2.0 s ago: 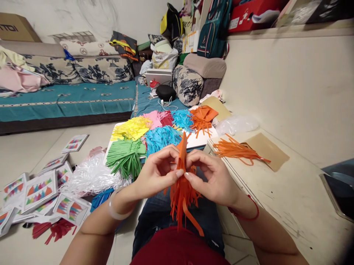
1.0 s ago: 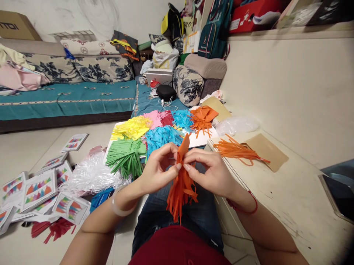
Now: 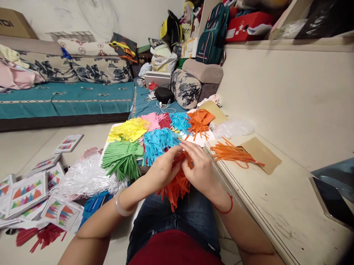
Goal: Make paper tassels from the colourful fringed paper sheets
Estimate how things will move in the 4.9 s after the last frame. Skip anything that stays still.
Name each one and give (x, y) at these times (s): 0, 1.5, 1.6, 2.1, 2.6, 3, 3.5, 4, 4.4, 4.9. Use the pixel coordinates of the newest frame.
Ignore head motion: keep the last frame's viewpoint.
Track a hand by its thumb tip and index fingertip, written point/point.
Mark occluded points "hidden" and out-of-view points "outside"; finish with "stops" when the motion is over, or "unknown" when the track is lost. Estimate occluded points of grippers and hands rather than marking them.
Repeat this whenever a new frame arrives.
stack of orange fringed paper sheets: (176, 184) (177, 178) (180, 178) (188, 204) stops
single orange fringed sheet (tassel): hidden hidden (233, 122) (190, 166) (184, 176) (190, 186) (195, 201) (194, 207) (194, 195) (191, 186)
left hand: (179, 161)/(184, 150) (179, 147)/(175, 144) (183, 145)/(179, 137) (181, 157)/(170, 157) (144, 177)/(167, 162) (171, 178)/(174, 171) (160, 186)/(161, 189) (157, 190)/(186, 171) (192, 191)/(172, 190) (185, 179)/(172, 186)

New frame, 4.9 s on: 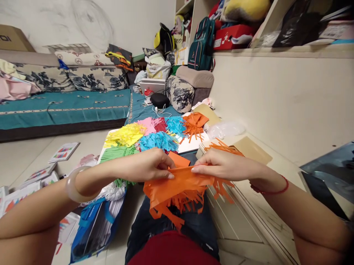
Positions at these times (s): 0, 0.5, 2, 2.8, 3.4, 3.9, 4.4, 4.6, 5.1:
single orange fringed sheet (tassel): (181, 183) (179, 179) (181, 175) (185, 181) (185, 177) (185, 177) (182, 178) (181, 176) (188, 181)
left hand: (176, 176)/(164, 184) (174, 182)/(156, 183) (172, 174)/(169, 167) (162, 182)/(174, 185) (175, 179)/(177, 186) (185, 176)/(176, 189) (180, 177)/(172, 189) (175, 179)/(171, 190) (171, 179)/(184, 178)
right hand: (188, 173)/(200, 183) (189, 176)/(185, 174) (191, 174)/(188, 169) (214, 187)/(210, 195) (193, 181)/(188, 171) (189, 178)/(188, 186) (184, 177)/(187, 191) (195, 176)/(185, 176) (207, 189)/(199, 189)

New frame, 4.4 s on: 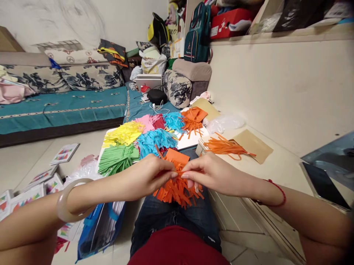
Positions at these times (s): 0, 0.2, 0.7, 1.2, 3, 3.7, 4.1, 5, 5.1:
single orange fringed sheet (tassel): (180, 174) (179, 173) (185, 178) (187, 185) (169, 173) (165, 173) (169, 176) (167, 186) (166, 187)
left hand: (178, 174)/(170, 186) (172, 176)/(169, 187) (167, 176)/(180, 176) (177, 188)/(180, 186) (170, 153)/(168, 158) (171, 154)/(173, 158) (168, 149)/(170, 149) (164, 157)/(166, 161) (166, 161)/(169, 163)
right hand: (182, 174)/(185, 187) (193, 173)/(183, 172) (205, 185)/(196, 186) (209, 188)/(196, 196) unknown

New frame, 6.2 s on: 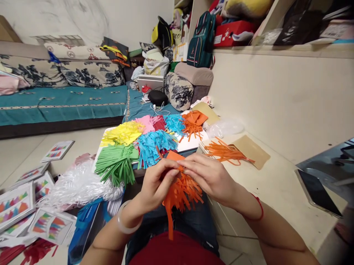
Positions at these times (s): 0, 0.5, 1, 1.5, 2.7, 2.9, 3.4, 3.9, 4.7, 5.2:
single orange fringed sheet (tassel): (173, 191) (173, 195) (178, 195) (182, 183) (189, 177) (189, 174) (190, 169) (190, 164) (234, 153) (239, 156)
left hand: (175, 172)/(179, 171) (176, 172)/(180, 172) (178, 173)/(188, 173) (181, 175)/(188, 178) (185, 174)/(190, 175) (186, 171)/(188, 174) (189, 167)/(191, 160) (191, 160)/(190, 163) (156, 131)/(155, 130) unknown
right hand: (186, 172)/(176, 165) (188, 173)/(179, 169) (192, 172)/(184, 172) (190, 173)/(188, 173) (192, 173)/(192, 171) (190, 170)/(191, 168) (194, 167)/(191, 166) (195, 160)/(194, 162) (261, 135)/(268, 142) (178, 152)/(176, 149)

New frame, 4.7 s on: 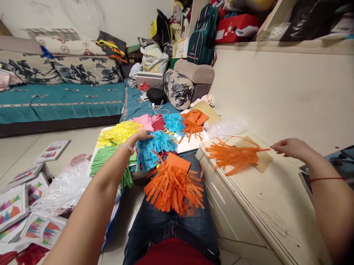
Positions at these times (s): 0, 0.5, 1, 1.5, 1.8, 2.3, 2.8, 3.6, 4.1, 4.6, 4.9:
single orange fringed sheet (tassel): (237, 156) (244, 159) stops
stack of blue fringed paper sheets: (155, 146) (155, 144) (154, 143) (153, 141) (155, 138) (164, 160) (168, 160) (159, 152) (154, 150) (154, 147) (148, 140)
single blue fringed sheet: hidden hidden hidden hidden hidden hidden hidden hidden hidden (161, 125) (191, 115)
right hand: (266, 137)/(273, 144) (177, 154)/(175, 152) (173, 153)/(170, 154) (163, 134)/(159, 130) (155, 134)/(154, 130) (159, 144)/(161, 138) (164, 151)/(167, 143) (169, 133)/(168, 134) (165, 126)/(158, 123) (170, 121)/(170, 121) (210, 108)/(207, 108)

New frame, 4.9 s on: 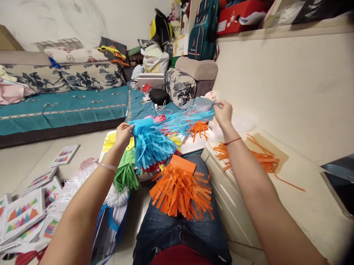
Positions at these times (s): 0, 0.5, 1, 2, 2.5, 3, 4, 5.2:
stack of blue fringed paper sheets: (152, 142) (153, 152) stops
single blue fringed sheet: (195, 114) (203, 146) (192, 173) (201, 205) (206, 205) (195, 204) (176, 196) (179, 200)
left hand: (136, 125)/(131, 127) (187, 157)/(189, 133) (177, 162)/(176, 157) (131, 227)/(148, 216) (208, 199)/(199, 205) (197, 194)/(179, 195) (184, 181)/(180, 185) (183, 193)/(176, 196)
right hand: (215, 105)/(211, 105) (205, 131)/(203, 134) (205, 170)/(202, 167) (234, 191)/(247, 209) (222, 187)/(236, 201) (226, 191)/(224, 193) (208, 196)/(192, 189) (192, 186)/(189, 183)

